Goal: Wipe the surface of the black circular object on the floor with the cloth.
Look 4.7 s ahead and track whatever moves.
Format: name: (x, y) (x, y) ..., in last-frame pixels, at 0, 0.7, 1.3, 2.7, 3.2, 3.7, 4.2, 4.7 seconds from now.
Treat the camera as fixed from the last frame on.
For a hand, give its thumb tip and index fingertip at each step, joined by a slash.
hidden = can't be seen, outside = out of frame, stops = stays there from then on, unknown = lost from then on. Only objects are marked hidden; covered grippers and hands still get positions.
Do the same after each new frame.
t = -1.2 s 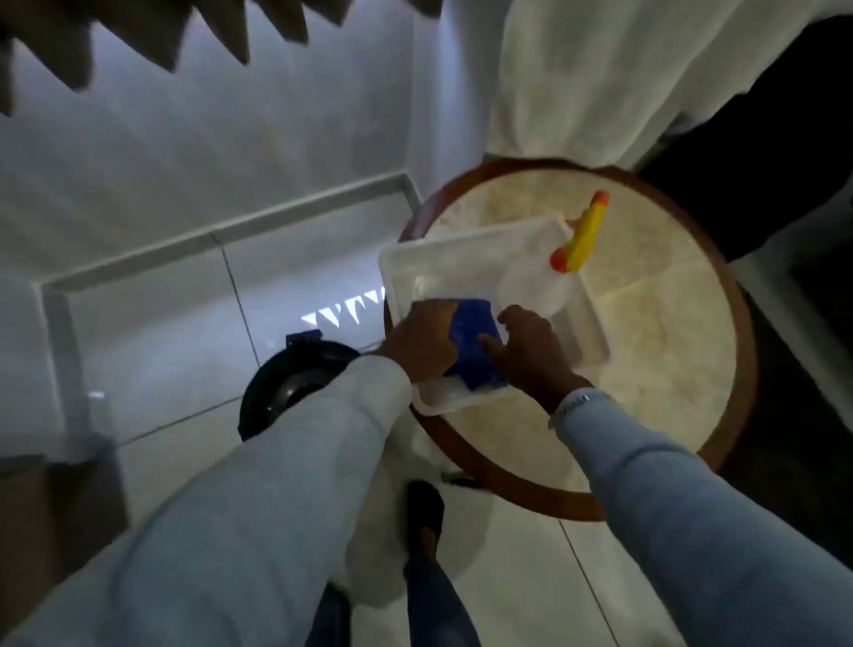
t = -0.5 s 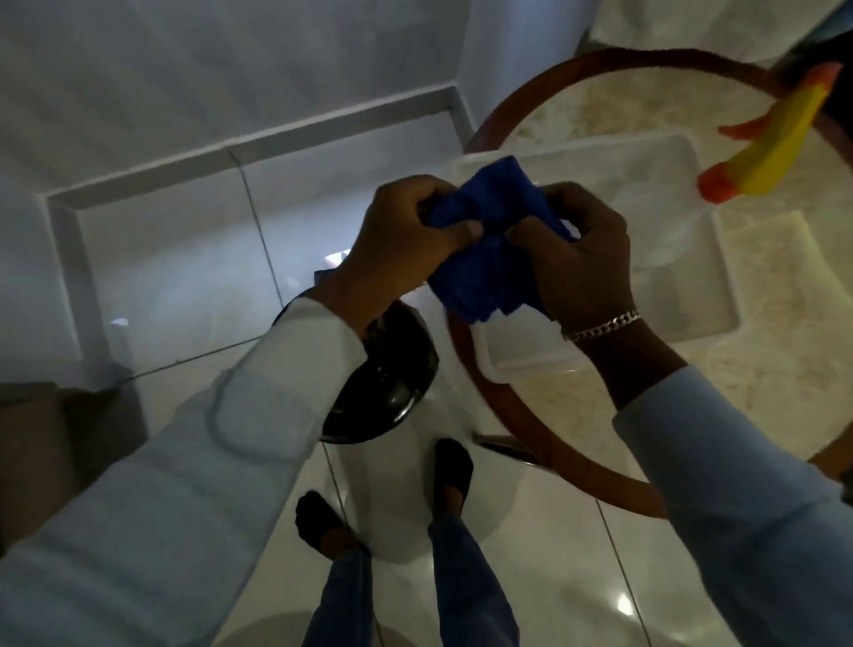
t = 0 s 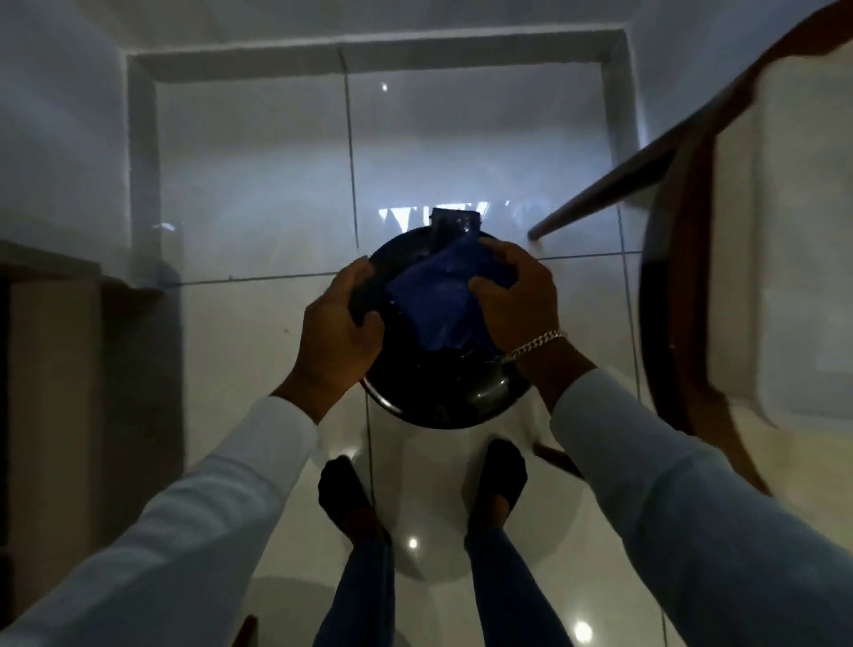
blue cloth: (446, 293) (444, 294) (457, 317) (511, 307) (509, 328) (485, 340) (530, 355) (716, 231)
left hand: (386, 309)/(372, 255) (405, 391)/(378, 274) (404, 389)/(377, 274) (404, 388)/(397, 270) (406, 388)/(401, 269) (406, 387)/(401, 268) (406, 389)/(396, 269) (666, 193)/(642, 177)
right hand: (479, 283)/(482, 243) (392, 314)/(406, 267) (417, 340)/(421, 301) (478, 298)/(514, 270) (496, 322)/(535, 298) (442, 360)/(451, 323) (536, 385)/(517, 344) (760, 256)/outside

